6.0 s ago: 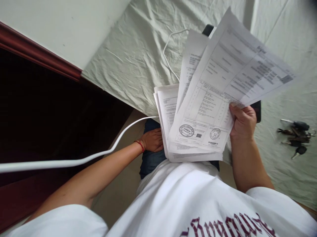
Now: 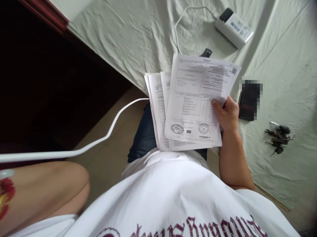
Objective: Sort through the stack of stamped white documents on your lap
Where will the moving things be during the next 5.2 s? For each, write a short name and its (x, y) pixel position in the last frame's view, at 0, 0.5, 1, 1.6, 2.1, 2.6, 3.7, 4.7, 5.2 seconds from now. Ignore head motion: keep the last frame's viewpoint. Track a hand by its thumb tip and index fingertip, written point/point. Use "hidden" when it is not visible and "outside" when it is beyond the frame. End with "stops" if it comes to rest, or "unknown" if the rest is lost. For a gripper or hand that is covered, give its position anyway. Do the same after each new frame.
stamped white top sheets: (199, 100) (198, 99) (198, 103) (199, 101) (202, 96) (204, 96) (189, 107) (225, 83) (258, 83)
stack of white printed documents: (171, 113) (171, 113) (171, 113) (173, 112) (172, 110) (173, 111) (186, 108) (225, 83) (258, 81)
right hand: (214, 101)/(214, 99) (214, 101)/(213, 99) (213, 101)/(213, 99) (216, 99)/(221, 102) (219, 98)/(223, 99) (221, 98)/(226, 98) (214, 99)/(216, 97) (224, 113)/(234, 100) (229, 112)/(239, 104)

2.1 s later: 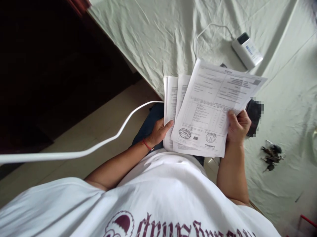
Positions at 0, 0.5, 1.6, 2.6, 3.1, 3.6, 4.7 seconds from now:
stamped white top sheets: (212, 107) (214, 106) (200, 114) (243, 100) (278, 107) (267, 89) (211, 124)
stack of white printed documents: (182, 115) (183, 116) (196, 115) (243, 100) (278, 105) (267, 89) (211, 124)
left hand: (173, 122)/(177, 116) (169, 119)/(176, 111) (174, 121)/(177, 115) (200, 129)/(199, 124) (208, 92)/(199, 85) (208, 112)/(207, 117) (206, 94)/(207, 96)
right hand: (230, 112)/(232, 113) (231, 111)/(235, 112) (225, 111)/(226, 110) (235, 126)/(245, 115) (239, 126)/(249, 121) (239, 126)/(243, 111) (221, 137)/(216, 129)

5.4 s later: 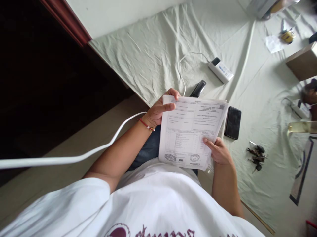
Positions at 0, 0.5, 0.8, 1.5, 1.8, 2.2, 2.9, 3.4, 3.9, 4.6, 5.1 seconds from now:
left hand: (176, 105)/(177, 99) (165, 107)/(186, 103) (163, 102)/(188, 103) (184, 107)/(187, 101) (185, 105)/(188, 90) (186, 113)/(190, 114) (189, 113)/(192, 113) (190, 117)/(190, 112) (190, 112)/(190, 114) (183, 118)/(182, 123) (182, 117)/(178, 124)
right hand: (203, 139)/(199, 134) (203, 138)/(201, 133) (204, 139)/(202, 133) (205, 137)/(204, 130) (205, 134)/(204, 130) (227, 112)/(238, 101) (189, 100)/(182, 100) (180, 103)/(176, 102) (192, 101)/(196, 109) (198, 97)/(197, 102) unknown

